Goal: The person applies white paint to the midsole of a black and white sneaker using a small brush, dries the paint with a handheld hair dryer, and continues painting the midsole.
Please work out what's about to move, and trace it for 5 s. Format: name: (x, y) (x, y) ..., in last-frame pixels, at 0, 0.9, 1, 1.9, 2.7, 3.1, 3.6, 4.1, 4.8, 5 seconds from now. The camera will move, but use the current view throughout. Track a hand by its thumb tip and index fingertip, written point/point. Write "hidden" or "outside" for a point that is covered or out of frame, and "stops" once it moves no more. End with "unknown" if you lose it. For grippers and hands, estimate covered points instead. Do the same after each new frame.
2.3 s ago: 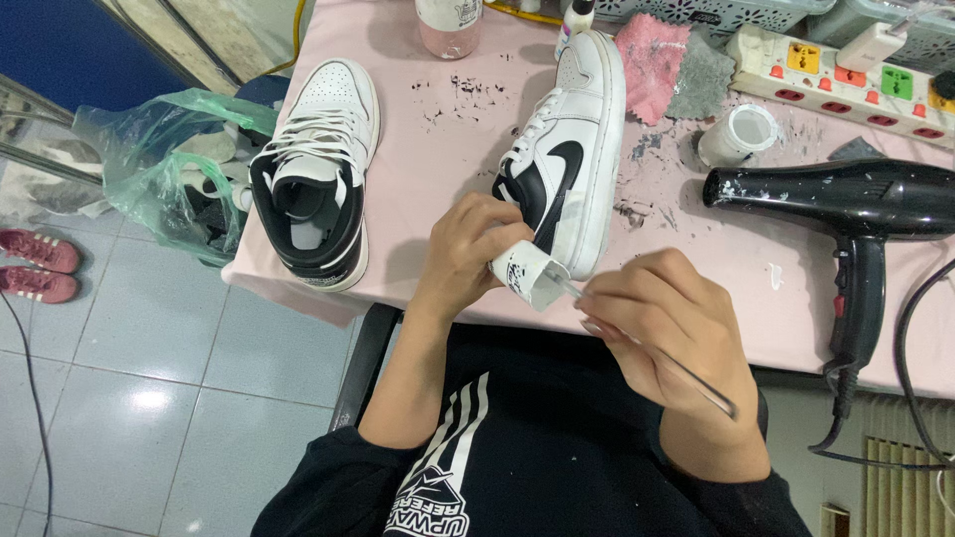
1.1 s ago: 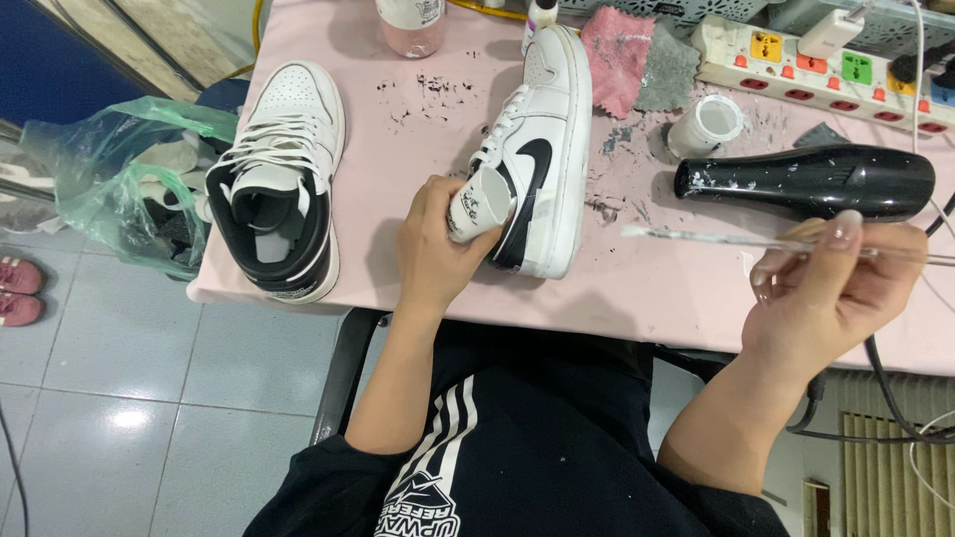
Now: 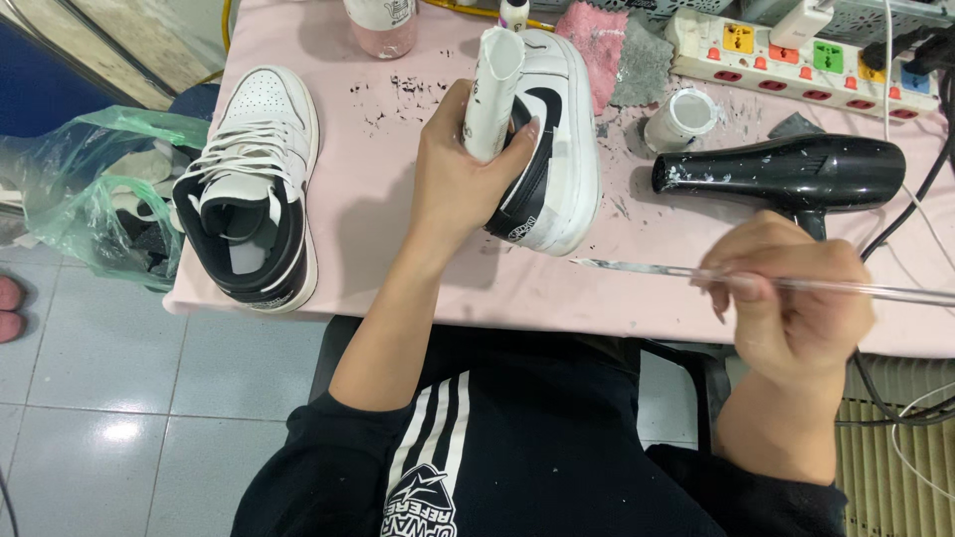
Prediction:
black and white sneaker: (549, 146) (548, 148) (549, 147) (534, 152) (525, 159) (520, 158) stops
cut-open white paint tube: (492, 92) (483, 85) (484, 83) (458, 101) (443, 126) (433, 137) (426, 152) (421, 167) (419, 178) (419, 180)
thin clear-handled paintbrush: (761, 280) (677, 358) (663, 380) (750, 318) (733, 279) (738, 256) (685, 310) (675, 281) (712, 224) (714, 219)
left hand: (533, 127)/(506, 121) (528, 122)/(501, 115) (527, 123)/(501, 113) (509, 135)/(484, 129) (498, 155)/(468, 153) (491, 165)/(462, 157) (487, 176)/(456, 167) (483, 188)/(450, 179) (481, 192)/(449, 188) (481, 196)/(449, 190)
right hand: (743, 282)/(749, 267) (631, 362)/(666, 353) (618, 365)/(656, 356) (708, 272)/(712, 274) (699, 254)/(711, 246) (698, 247)/(699, 234) (649, 289)/(644, 300) (663, 254)/(664, 267) (697, 204)/(708, 211) (700, 199)/(708, 210)

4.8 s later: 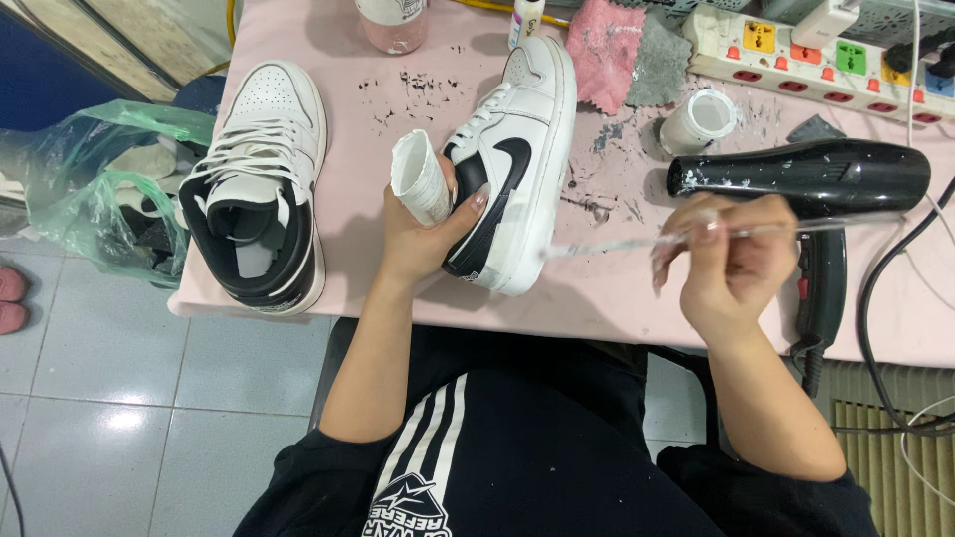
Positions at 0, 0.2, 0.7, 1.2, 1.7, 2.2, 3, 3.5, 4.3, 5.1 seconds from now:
black and white sneaker: (519, 166) (520, 165) (519, 165) (523, 157) (558, 110) (556, 120) stops
cut-open white paint tube: (421, 179) (421, 181) (421, 184) (425, 185) (463, 154) (490, 153) stops
thin clear-handled paintbrush: (724, 234) (726, 228) (718, 267) (693, 342) (807, 305) (698, 235) (647, 334) (639, 316) (632, 314) (710, 289)
left hand: (485, 194)/(452, 190) (484, 198)/(452, 192) (484, 197)/(454, 192) (487, 192)/(457, 188) (523, 158)/(490, 154) (524, 165)/(503, 153) (523, 165)/(502, 143) stops
right hand: (708, 214)/(719, 220) (711, 208)/(720, 219) (700, 246)/(689, 246) (664, 315)/(662, 323) (795, 287)/(813, 276) (680, 216)/(695, 220) (622, 300)/(635, 305) (614, 299)/(625, 295) (605, 301)/(619, 302) (664, 254)/(678, 256)

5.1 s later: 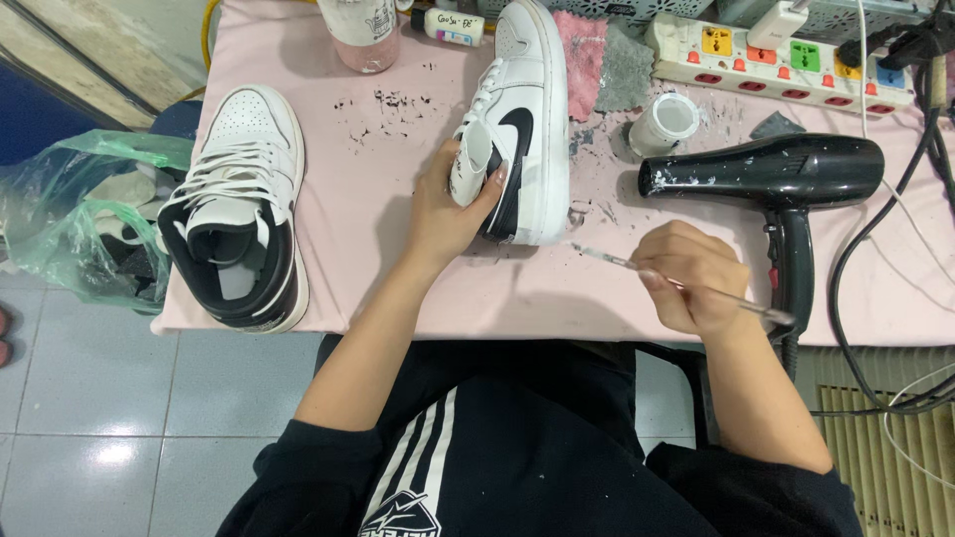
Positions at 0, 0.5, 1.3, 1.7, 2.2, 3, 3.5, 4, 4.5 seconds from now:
cut-open white paint tube: (470, 164) (473, 166) (474, 167) (475, 164) (477, 167) (481, 172) (494, 79) (504, 102) (504, 99)
thin clear-handled paintbrush: (682, 283) (655, 277) (668, 275) (658, 183) (696, 183) (690, 147) (710, 137) (734, 203) (710, 203)
left hand: (501, 172)/(481, 155) (501, 175)/(479, 160) (503, 176)/(481, 156) (502, 171)/(484, 157) (503, 172)/(485, 163) (498, 195)/(474, 161) (513, 97)/(492, 35) (506, 123)/(500, 62) (504, 127)/(499, 59)
right hand: (638, 252)/(650, 253) (624, 252)/(635, 257) (625, 249)/(646, 246) (626, 161)/(640, 161) (659, 168)/(672, 171) (665, 125)/(674, 126) (689, 124)/(694, 132) (688, 183)/(686, 180) (662, 184)/(671, 191)

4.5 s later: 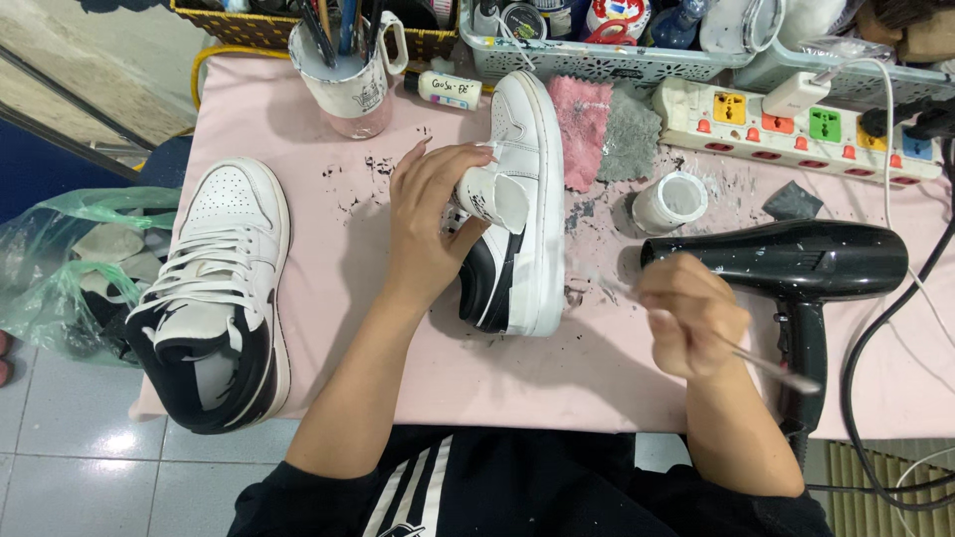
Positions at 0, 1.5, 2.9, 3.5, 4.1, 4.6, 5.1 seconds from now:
thin clear-handled paintbrush: (704, 333) (696, 271) (644, 326) (734, 210) (683, 185) (664, 207) (647, 200)
left hand: (489, 219)/(481, 160) (491, 216)/(479, 160) (486, 219)/(498, 185) (473, 208)/(465, 154) stops
right hand: (653, 306)/(663, 310) (679, 257)/(680, 246) (573, 287)/(583, 288) (705, 173)/(713, 185) (659, 162)/(667, 174) (644, 182)/(650, 192) (631, 184)/(640, 198)

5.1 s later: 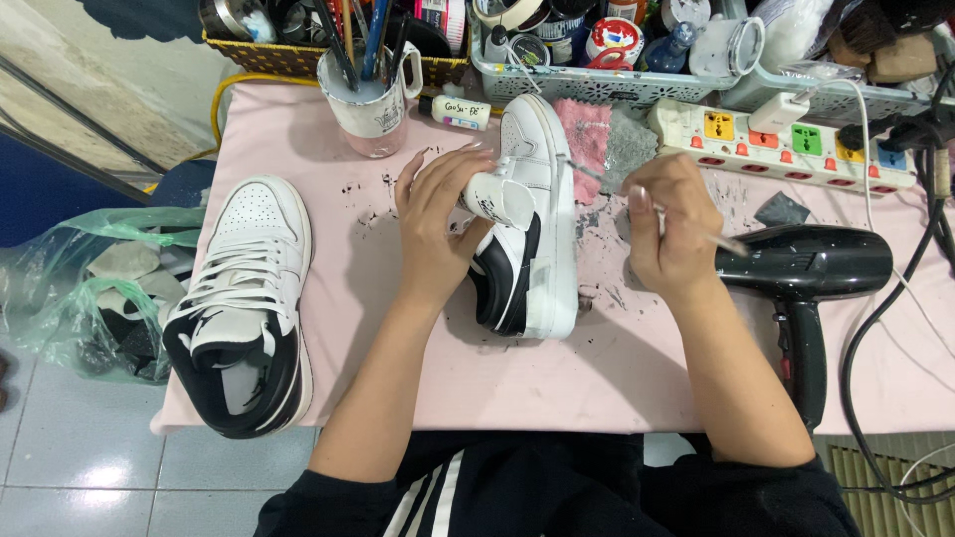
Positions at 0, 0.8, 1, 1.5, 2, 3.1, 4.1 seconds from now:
cut-open white paint tube: (495, 198) (494, 197) (495, 198) (495, 194) (494, 196) (490, 192) (500, 222)
thin clear-handled paintbrush: (657, 206) (705, 332) (692, 278) (759, 305) (678, 380) (648, 165) (613, 327)
left hand: (497, 215)/(488, 166) (497, 215)/(486, 166) (499, 215)/(486, 166) (498, 215)/(484, 165) (500, 213)/(484, 166) (500, 211)/(479, 161) (499, 225)/(509, 189)
right hand: (642, 191)/(650, 203) (663, 293)/(676, 306) (671, 251)/(677, 261) (720, 272)/(721, 281) (649, 346)/(660, 359) (626, 149)/(639, 160) (561, 297)/(581, 289)

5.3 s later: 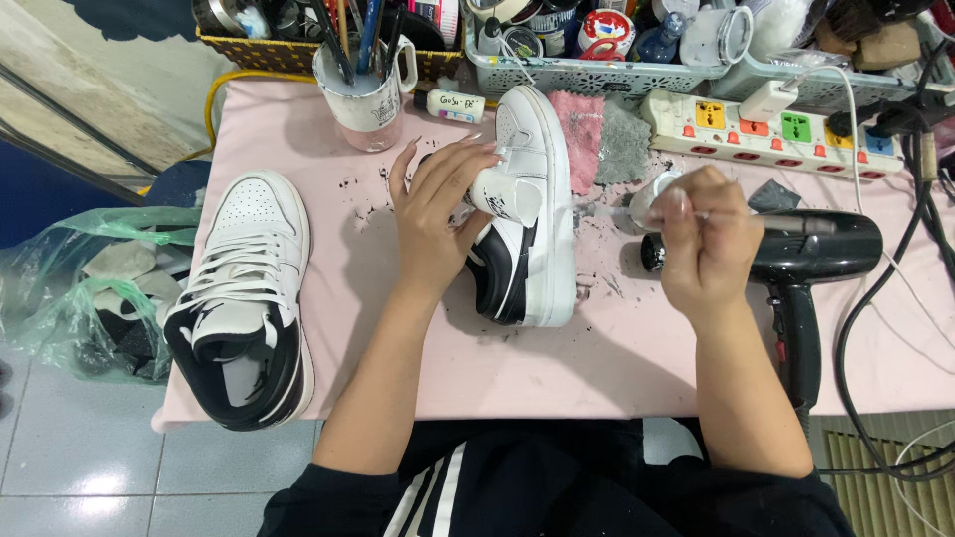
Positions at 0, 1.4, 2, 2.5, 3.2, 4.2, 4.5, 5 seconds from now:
thin clear-handled paintbrush: (701, 218) (641, 108) (656, 152) (649, 195) (640, 165) (638, 140) (622, 115) (630, 109)
right hand: (673, 195)/(683, 208) (616, 92)/(622, 103) (645, 132)/(640, 142) (631, 170)/(640, 184) (618, 144)/(632, 156) (593, 123)/(604, 132) (601, 104)/(611, 110) (613, 95)/(621, 107)

